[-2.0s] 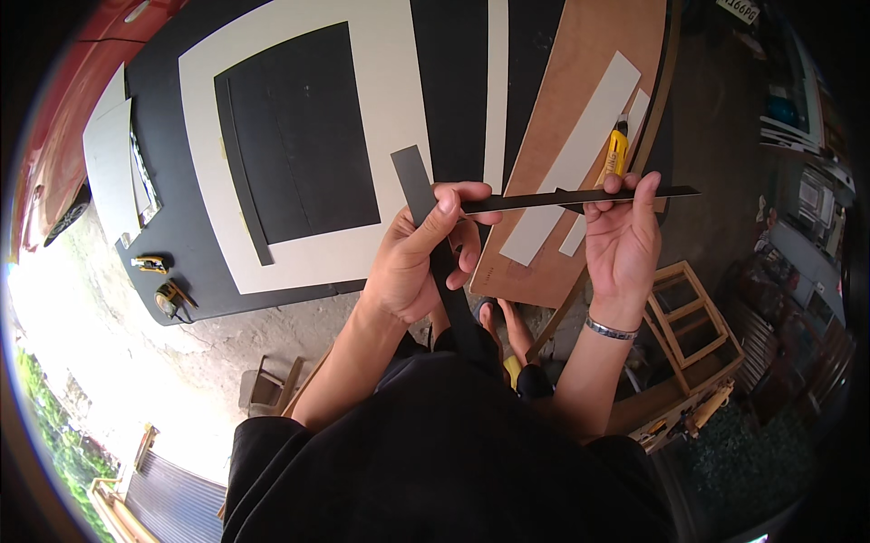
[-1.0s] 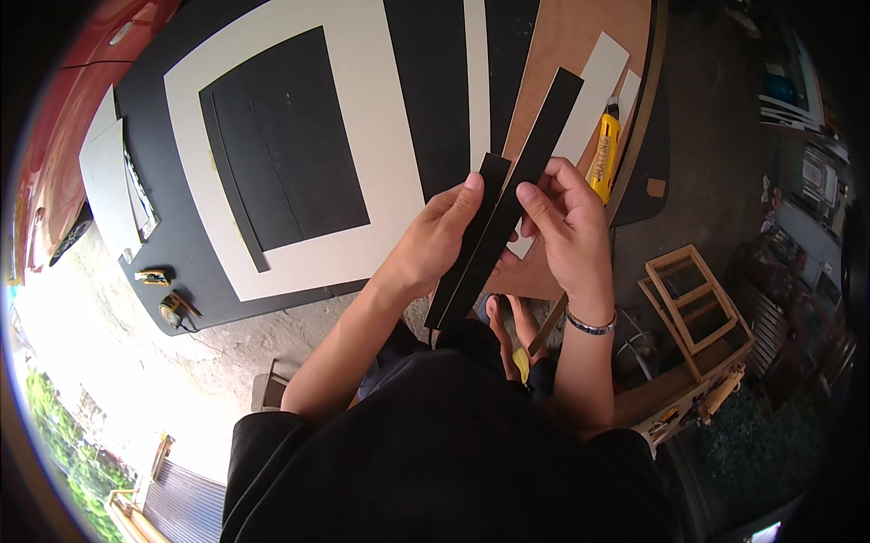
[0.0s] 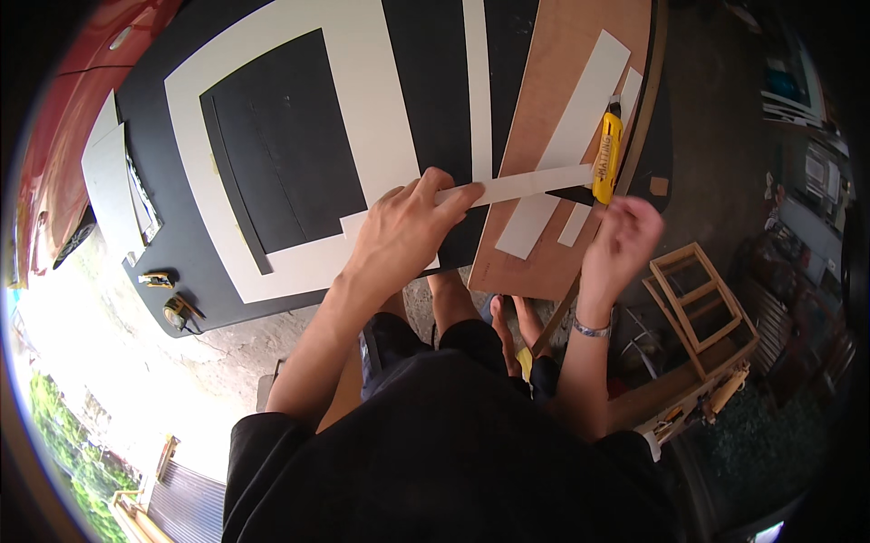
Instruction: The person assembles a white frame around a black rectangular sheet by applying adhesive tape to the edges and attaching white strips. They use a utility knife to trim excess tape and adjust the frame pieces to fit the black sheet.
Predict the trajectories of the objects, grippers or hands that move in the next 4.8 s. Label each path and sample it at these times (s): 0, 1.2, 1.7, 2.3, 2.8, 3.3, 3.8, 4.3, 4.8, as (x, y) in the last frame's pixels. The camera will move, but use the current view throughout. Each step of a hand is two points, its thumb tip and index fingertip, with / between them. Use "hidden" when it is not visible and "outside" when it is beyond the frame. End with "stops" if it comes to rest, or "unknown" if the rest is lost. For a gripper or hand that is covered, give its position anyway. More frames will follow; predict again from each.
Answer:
yellow utility knife: (608, 153) (608, 153) (608, 153) (608, 153) (608, 153) (609, 137) (532, 242) (520, 243) (517, 250)
black and white mat strip: (496, 189) hidden hidden hidden hidden (556, 221) (523, 215) stops
left hand: (457, 211)/(479, 191) (384, 185)/(366, 168) (373, 186)/(356, 164) (370, 187)/(354, 183) (462, 239)/(471, 208) (492, 231)/(509, 209) (485, 243)/(506, 214) (486, 245)/(509, 215) (490, 249)/(509, 215)
right hand: (605, 203)/(618, 197) (518, 239)/(522, 227) (522, 236)/(525, 226) (517, 238)/(514, 215) (519, 239)/(516, 217) (595, 142)/(632, 130) (523, 243)/(545, 216) (511, 245)/(536, 211) (507, 251)/(534, 214)

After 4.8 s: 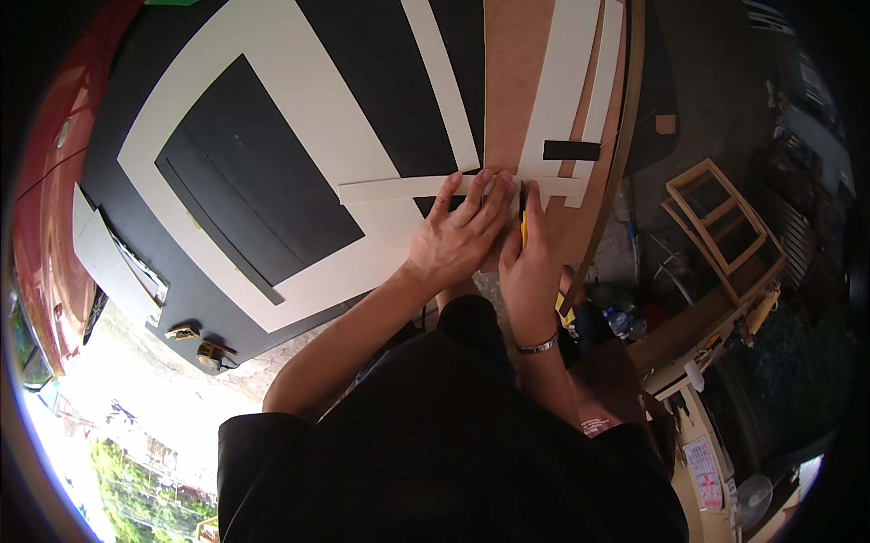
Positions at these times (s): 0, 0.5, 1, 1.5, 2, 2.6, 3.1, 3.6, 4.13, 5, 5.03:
white mat board frame: (250, 176) (250, 176) (250, 176) (250, 176) (250, 176) (250, 176) (288, 155) (286, 158) (272, 173) (234, 227) (236, 226)
yellow utility knife: (523, 224) (530, 221) (526, 222) (521, 239) (588, 153) (596, 154) stops
black and white mat strip: (427, 186) (428, 184) (427, 183) (429, 184) (438, 183) (433, 126) (484, 92) stops
black strip with tape tabs: (213, 238) (213, 238) (213, 238) (213, 238) (213, 238) (213, 238) (213, 238) (216, 224) (213, 234) (216, 288) (215, 287)
left hand: (495, 226)/(508, 187) (496, 225)/(509, 185) (493, 223)/(508, 187) (496, 225)/(509, 186) (452, 203)/(462, 168) (414, 229)/(385, 192) (223, 246)/(200, 250) (232, 229)/(206, 236) (210, 244)/(205, 234) (197, 345)/(204, 317) (198, 341)/(204, 312)
right hand: (514, 226)/(535, 181) (521, 223)/(541, 182) (519, 222)/(536, 176) (513, 238)/(534, 194) (577, 166)/(605, 133) (495, 171)/(500, 142) (266, 250)/(266, 219) (246, 224)/(251, 206) (244, 233)/(253, 213) (249, 283)/(263, 279) (245, 283)/(259, 278)

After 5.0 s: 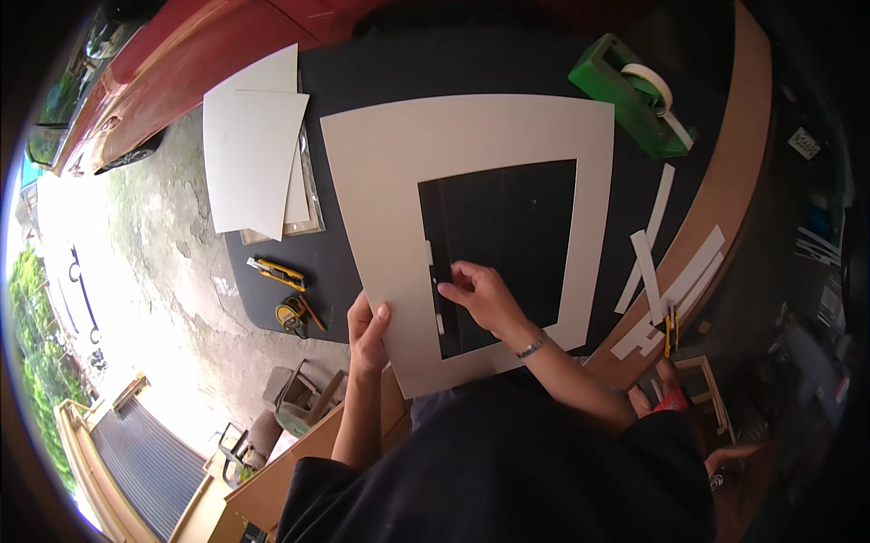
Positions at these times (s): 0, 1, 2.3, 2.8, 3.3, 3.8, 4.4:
black strip with tape tabs: (442, 278) (430, 260) (432, 253) stops
left hand: (385, 307)/(398, 286) (396, 206)/(396, 204) (404, 203)/(406, 196) (405, 200)/(405, 193) (405, 195)/(407, 192) stops
right hand: (442, 287)/(456, 291) (431, 277)/(434, 285) stops

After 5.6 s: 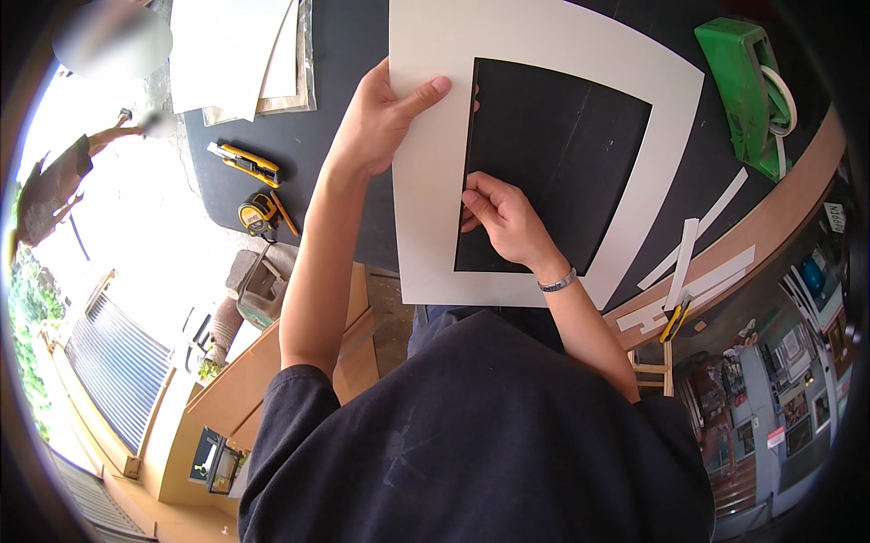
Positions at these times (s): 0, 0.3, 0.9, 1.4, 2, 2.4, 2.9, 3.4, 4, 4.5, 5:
white mat board frame: (546, 170) (547, 169) (547, 171) (550, 170) (548, 167) (542, 169) (529, 173) (527, 181) (527, 188) (531, 195) (542, 215)
black and white mat strip: (684, 262) (684, 262) (684, 262) (684, 262) (679, 255) (679, 253) (679, 252) (683, 249) (707, 261) (740, 284) (714, 218)
black strip with tape tabs: (468, 167) (468, 167) (466, 168) (461, 166) (449, 171) (439, 175) (426, 178) (426, 185) (429, 191) (431, 194) (441, 202)
left hand: (451, 80)/(449, 68) (450, 80)/(448, 67) (451, 80)/(448, 69) (438, 86)/(434, 73) (417, 93)/(414, 79) (403, 99)/(401, 82) (386, 107)/(383, 85) (391, 115)/(389, 95) (397, 120)/(395, 101) (398, 125)/(399, 104) (413, 134)/(415, 105)
right hand: (463, 192)/(455, 203) (463, 192)/(455, 202) (463, 192)/(456, 203) (613, 223)/(612, 211) (668, 274)/(681, 271) (668, 273)/(683, 269) (670, 271)/(686, 264) (676, 268)/(688, 261) (707, 270)/(706, 259) (730, 290)/(732, 275) (719, 226)/(732, 202)

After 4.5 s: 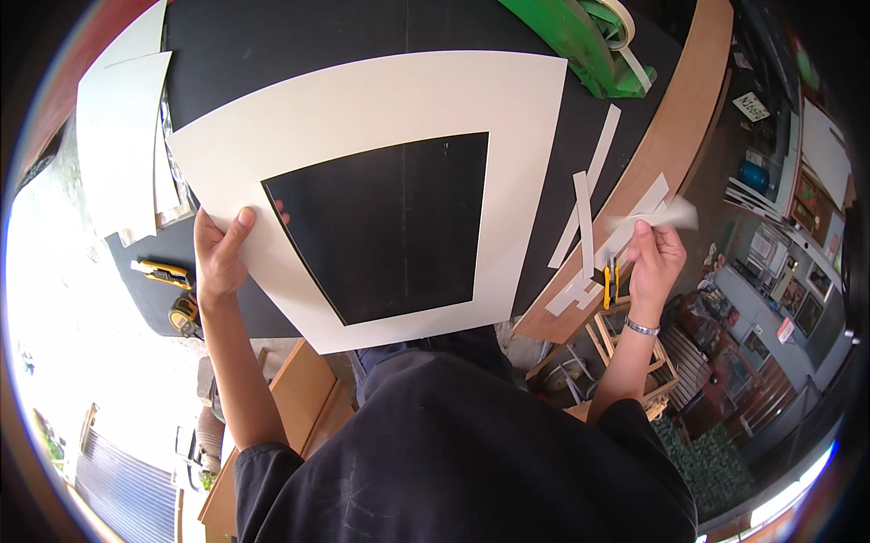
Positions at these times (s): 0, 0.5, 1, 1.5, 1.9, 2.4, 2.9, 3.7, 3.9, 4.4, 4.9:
white mat board frame: (389, 225) (395, 240) (399, 254) (385, 234) (388, 226) stops
black and white mat strip: (652, 217) (592, 168) (564, 61) hidden hidden hidden (402, 142) (405, 143) stops
black strip with tape tabs: (299, 257) (303, 261) (333, 263) (333, 238) (333, 232) stops
left hand: (250, 208)/(253, 187) (259, 212)/(260, 185) (314, 209)/(310, 162) (321, 167)/(315, 134) (320, 157)/(315, 133) (319, 158)/(314, 132) (322, 162)/(323, 154) (323, 160)/(328, 154) stops
right hand: (645, 229)/(642, 213) (602, 172)/(608, 143) (583, 71)/(572, 60) (458, 71)/(431, 80) (409, 37)/(416, 83) (398, 38)/(397, 72) (392, 30)/(384, 117) (390, 31)/(373, 111) stops

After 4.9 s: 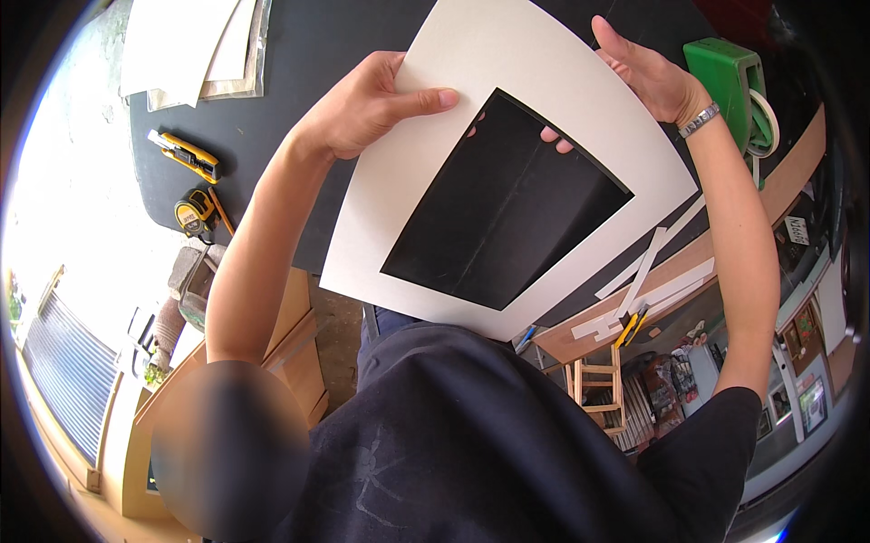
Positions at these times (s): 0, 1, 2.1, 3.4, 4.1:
left hand: (457, 102)/(456, 98) (457, 101)/(457, 95) (461, 100)/(460, 97) (454, 107)/(456, 107) (452, 126)/(437, 118)
right hand: (606, 27)/(533, 81) (604, 24)/(532, 85) (614, 23)/(530, 79) (443, 162)/(452, 158) (437, 152)/(434, 159)

